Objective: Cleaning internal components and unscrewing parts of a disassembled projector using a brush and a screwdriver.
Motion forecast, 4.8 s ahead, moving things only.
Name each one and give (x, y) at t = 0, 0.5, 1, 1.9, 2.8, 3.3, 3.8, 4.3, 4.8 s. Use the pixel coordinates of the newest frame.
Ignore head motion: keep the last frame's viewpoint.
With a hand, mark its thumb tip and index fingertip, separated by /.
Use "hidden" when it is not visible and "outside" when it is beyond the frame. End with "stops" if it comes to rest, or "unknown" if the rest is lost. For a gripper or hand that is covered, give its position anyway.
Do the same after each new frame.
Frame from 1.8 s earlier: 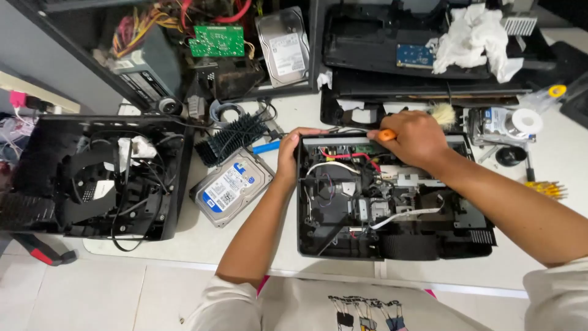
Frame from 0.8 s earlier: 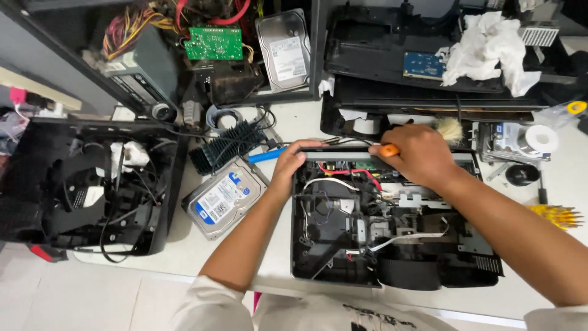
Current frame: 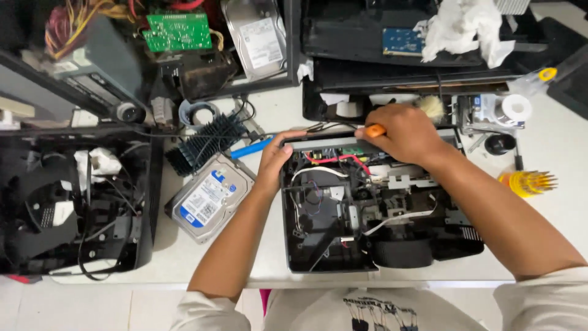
orange-handled brush: (401, 121) (409, 113) (395, 111) (504, 106) (391, 120) (359, 119) (461, 103) (347, 129) (489, 97)
left hand: (293, 147)/(307, 131) (293, 147)/(307, 131) (281, 136)/(307, 134) (291, 142)/(307, 136) (272, 136)/(304, 134) (285, 138)/(307, 131) (276, 136)/(305, 134) (283, 139)/(305, 135) (287, 140)/(307, 134)
right hand: (361, 134)/(371, 128) (367, 130)/(372, 127) (385, 104)/(390, 66) (513, 87)/(544, 67) (375, 132)/(420, 61) (352, 125)/(354, 106) (465, 96)/(479, 53) (343, 126)/(341, 105) (486, 86)/(504, 61)

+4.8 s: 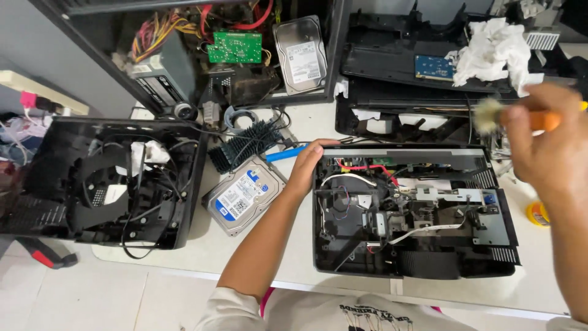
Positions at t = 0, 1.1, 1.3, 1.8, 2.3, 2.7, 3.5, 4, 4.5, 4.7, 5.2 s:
orange-handled brush: (519, 119) (376, 129) (414, 132) (527, 113) (372, 140) (504, 131) (385, 134) (542, 109) (354, 155) (403, 130) (395, 158)
left hand: (322, 147)/(339, 144) (318, 143)/(340, 142) (324, 146)/(340, 143) (321, 147)/(335, 144) (315, 143)/(336, 144) (318, 145)/(337, 144) (309, 143)/(340, 144) (314, 143)/(338, 145) stops
right hand: (517, 108)/(534, 86) (389, 123)/(387, 116) (421, 125)/(417, 119) (540, 101)/(554, 85) (391, 136)/(383, 124) (512, 107)/(521, 103) (392, 119)/(393, 106) (558, 93)/(553, 79) (374, 157)/(363, 141) (437, 148)/(405, 126) (411, 150)/(404, 141)

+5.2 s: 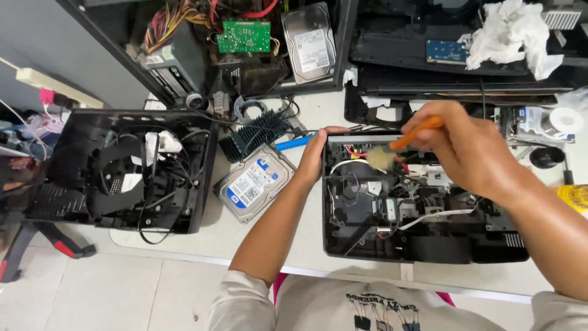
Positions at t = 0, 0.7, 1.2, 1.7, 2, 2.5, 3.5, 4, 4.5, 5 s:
orange-handled brush: (406, 140) (395, 140) (449, 95) (445, 101) (446, 103) (435, 88) (433, 95) (438, 123) (406, 160) (413, 157)
left hand: (324, 128)/(348, 131) (328, 131)/(350, 128) (356, 158)/(344, 165) (349, 154)/(343, 168) (348, 164)/(347, 165) (347, 163)/(343, 167) (367, 174)/(369, 177) (340, 148)/(351, 130) (358, 170)/(363, 141) (360, 175)/(361, 135)
right hand: (423, 131)/(415, 122) (417, 124)/(413, 114) (498, 84)/(498, 74) (490, 92)/(491, 80) (493, 93)/(493, 80) (442, 113)/(482, 88) (435, 118)/(460, 96) (471, 118)/(490, 99) (402, 159)/(408, 143) (424, 150)/(422, 146)

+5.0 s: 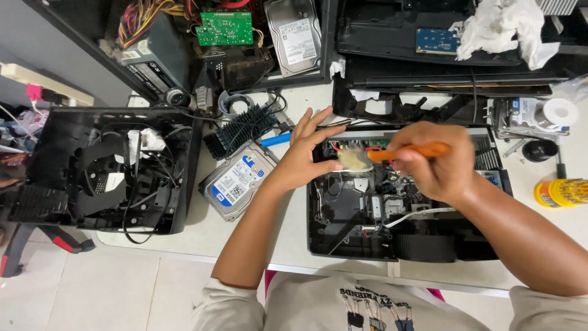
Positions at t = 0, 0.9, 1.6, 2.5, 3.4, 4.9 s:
orange-handled brush: (393, 154) (376, 145) (356, 138) (429, 116) (417, 112) (506, 92)
left hand: (344, 171)/(345, 130) (342, 172)/(343, 125) (313, 127)/(332, 116) (318, 128)/(336, 122) (315, 127)/(331, 124) (299, 124)/(332, 126)
right hand: (403, 148)/(403, 143) (385, 137)/(395, 126) (358, 130)/(366, 142) (431, 98)/(438, 80) (422, 102)/(427, 93) (527, 75)/(541, 66)

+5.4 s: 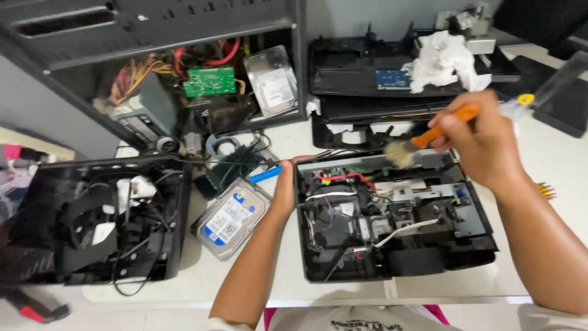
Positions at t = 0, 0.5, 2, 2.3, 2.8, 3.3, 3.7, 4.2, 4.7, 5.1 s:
orange-handled brush: (432, 133) (333, 153) (442, 138) (433, 141) (434, 144) (434, 156) (434, 155) (436, 132) (434, 158) (431, 163)
left hand: (284, 160)/(315, 160) (288, 161)/(316, 156) (292, 157)/(317, 155) (281, 162)/(316, 157) (293, 165)/(312, 154) (297, 167)/(318, 160) (304, 164)/(319, 158) (301, 160)/(300, 145) (299, 170)/(313, 160) (299, 165)/(311, 153)
right hand: (444, 117)/(454, 112) (335, 145)/(338, 135) (471, 140)/(465, 131) (457, 146)/(455, 140) (463, 148)/(456, 143) (460, 162)/(454, 156) (460, 163)/(455, 157) (463, 139)/(463, 152) (461, 162)/(453, 158) (459, 168)/(452, 165)

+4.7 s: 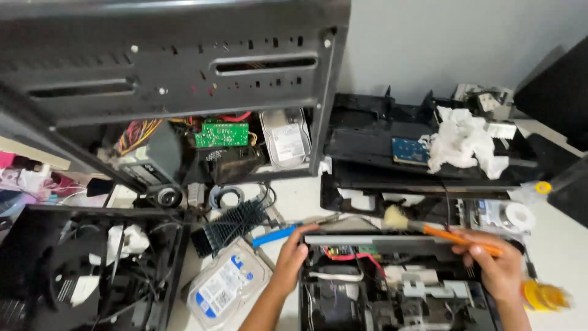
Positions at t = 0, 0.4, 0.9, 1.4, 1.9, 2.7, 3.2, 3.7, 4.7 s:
orange-handled brush: (443, 234) (438, 237) (442, 239) (434, 223) (438, 222) (445, 213) (444, 210) (448, 212) (564, 287)
left hand: (304, 244)/(319, 227) (305, 239)/(318, 221) (310, 254)/(323, 235) (306, 235)/(319, 219) (304, 237)/(312, 222) (308, 237)/(320, 223) (306, 239)/(318, 224) (308, 240)/(322, 224) (311, 241)/(320, 224)
right hand: (471, 246)/(462, 238) (467, 250)/(460, 243) (468, 255)/(459, 249) (456, 236)/(451, 228) (469, 236)/(457, 226) (474, 231)/(467, 224) (474, 231)/(466, 218) (481, 232)/(475, 222) outside

